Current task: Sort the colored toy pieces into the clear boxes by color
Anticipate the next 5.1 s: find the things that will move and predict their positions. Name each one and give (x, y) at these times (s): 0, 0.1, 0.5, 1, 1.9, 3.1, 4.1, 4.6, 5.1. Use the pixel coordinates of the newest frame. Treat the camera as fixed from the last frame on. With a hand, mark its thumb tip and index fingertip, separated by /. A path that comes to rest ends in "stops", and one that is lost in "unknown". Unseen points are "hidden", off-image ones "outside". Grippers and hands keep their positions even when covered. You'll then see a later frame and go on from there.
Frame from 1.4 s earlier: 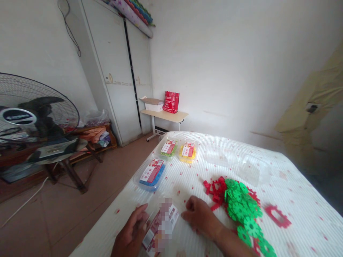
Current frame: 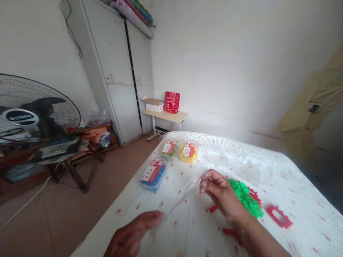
clear plastic lid with label: (181, 200) (189, 215) (185, 240) (183, 243) (165, 224) stops
clear plastic box (blue pieces): (152, 178) (152, 178) (152, 178) (152, 178) (152, 178) (154, 176) (198, 188) (221, 206) (220, 207)
clear labelled lid (blue pieces' box): (152, 171) (152, 171) (152, 171) (152, 171) (152, 171) (155, 170) (207, 182) (232, 208) (231, 209)
bunch of blue toy gears: (153, 181) (153, 181) (153, 181) (153, 181) (153, 181) (157, 175) (197, 190) (220, 205) (219, 206)
right hand: (203, 184)/(204, 182) (205, 186)/(208, 186) (187, 212)/(190, 210) (180, 222)/(181, 217) (220, 217)/(217, 224) (152, 190)/(155, 190) (208, 202)/(213, 206) (223, 184)/(232, 199) (231, 196)/(236, 204)

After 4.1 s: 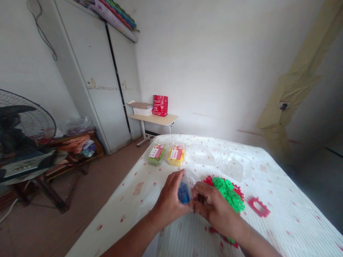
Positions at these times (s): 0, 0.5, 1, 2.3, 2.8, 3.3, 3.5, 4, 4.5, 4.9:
clear plastic box (blue pieces): (183, 191) (206, 206) (206, 207) (198, 203) (197, 194) (218, 195) (223, 198) (187, 184) (151, 183) (169, 176)
clear labelled lid (blue pieces' box): (192, 184) (216, 207) (215, 208) (216, 206) (234, 201) (255, 203) (258, 200) (255, 197) (238, 191) (243, 234)
bunch of blue toy gears: (183, 193) (205, 205) (205, 206) (200, 200) (200, 195) (216, 196) (213, 186) (202, 199) stops
left hand: (191, 203)/(185, 171) (204, 215)/(208, 184) (205, 219)/(210, 188) (194, 216)/(198, 185) (191, 205)/(194, 176) (217, 206)/(234, 203) (219, 208)/(237, 208) (179, 189)/(189, 177) (146, 194)/(128, 172) (161, 184)/(148, 164)
right hand: (192, 204)/(196, 207) (205, 184)/(214, 197) (211, 195)/(217, 203) (216, 185)/(222, 200) (252, 188)/(257, 203) (279, 199)/(282, 212) (283, 200)/(284, 209) (281, 202)/(278, 212) (269, 206)/(264, 209) (278, 235)/(269, 234)

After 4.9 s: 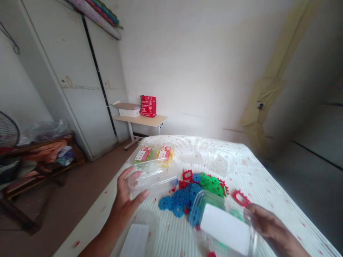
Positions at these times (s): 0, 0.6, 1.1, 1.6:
clear plastic box (blue pieces): (153, 178) (216, 156) (247, 167) (252, 183)
clear labelled lid (blue pieces' box): (224, 227) (253, 237) (288, 251) (261, 231)
left hand: (146, 188)/(132, 169) (212, 166)/(202, 155) (247, 180)/(235, 163) (257, 198)/(242, 176)
right hand: (254, 223)/(247, 223) (279, 227)/(265, 221) (320, 242)/(305, 237) (291, 215)/(274, 191)

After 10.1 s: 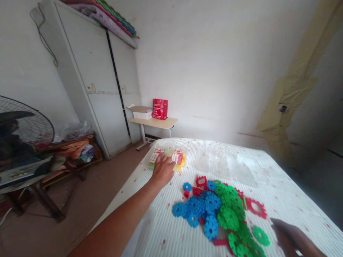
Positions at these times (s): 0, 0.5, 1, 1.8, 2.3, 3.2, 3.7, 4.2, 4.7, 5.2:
clear box of yellow pieces: (177, 161) (177, 159) (180, 174) (172, 196) (176, 197) (176, 199) (170, 200) (173, 187) stops
clear labelled lid (yellow pieces' box): (177, 157) (177, 156) (180, 170) (175, 188) (177, 192) (177, 194) (172, 194) (174, 184) stops
empty clear plastic box: (208, 163) (208, 163) (208, 163) (208, 163) (208, 163) (208, 163) (208, 163) (208, 163) (211, 164) (222, 165)
empty clear plastic box: (237, 168) (237, 168) (237, 168) (237, 168) (237, 168) (237, 168) (236, 163) (247, 167) stops
left hand: (173, 169)/(175, 165) (176, 167)/(179, 167) (179, 185)/(179, 186) (165, 196)/(162, 179) (170, 206)/(167, 182) (170, 210)/(168, 186) (156, 212)/(157, 188) (194, 175)/(202, 170) (208, 174)/(215, 175) (217, 179)/(224, 177)

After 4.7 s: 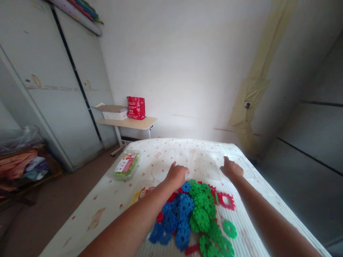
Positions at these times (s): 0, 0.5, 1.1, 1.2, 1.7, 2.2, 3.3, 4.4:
clear box of yellow pieces: (143, 198) (143, 198) (143, 198) (143, 198) (141, 209) (143, 206) (138, 211) (151, 217)
clear labelled lid (yellow pieces' box): (145, 193) (145, 193) (145, 193) (145, 193) (143, 204) (145, 197) (144, 198) (152, 210)
empty clear plastic box: (186, 163) (197, 163) stops
left hand: (183, 175)/(190, 175) (192, 178)/(199, 176) (189, 173)/(197, 168) (178, 170)/(186, 163) (107, 255)/(118, 228) (138, 215)/(125, 192) (139, 225)/(123, 198) (143, 232)/(131, 199)
right hand: (224, 166)/(225, 159) (223, 167)/(223, 159) (219, 161)/(221, 154) (214, 161)/(214, 153) (141, 241)/(141, 240) (136, 226)/(135, 230) (135, 240)/(133, 230) (129, 198)/(129, 199)

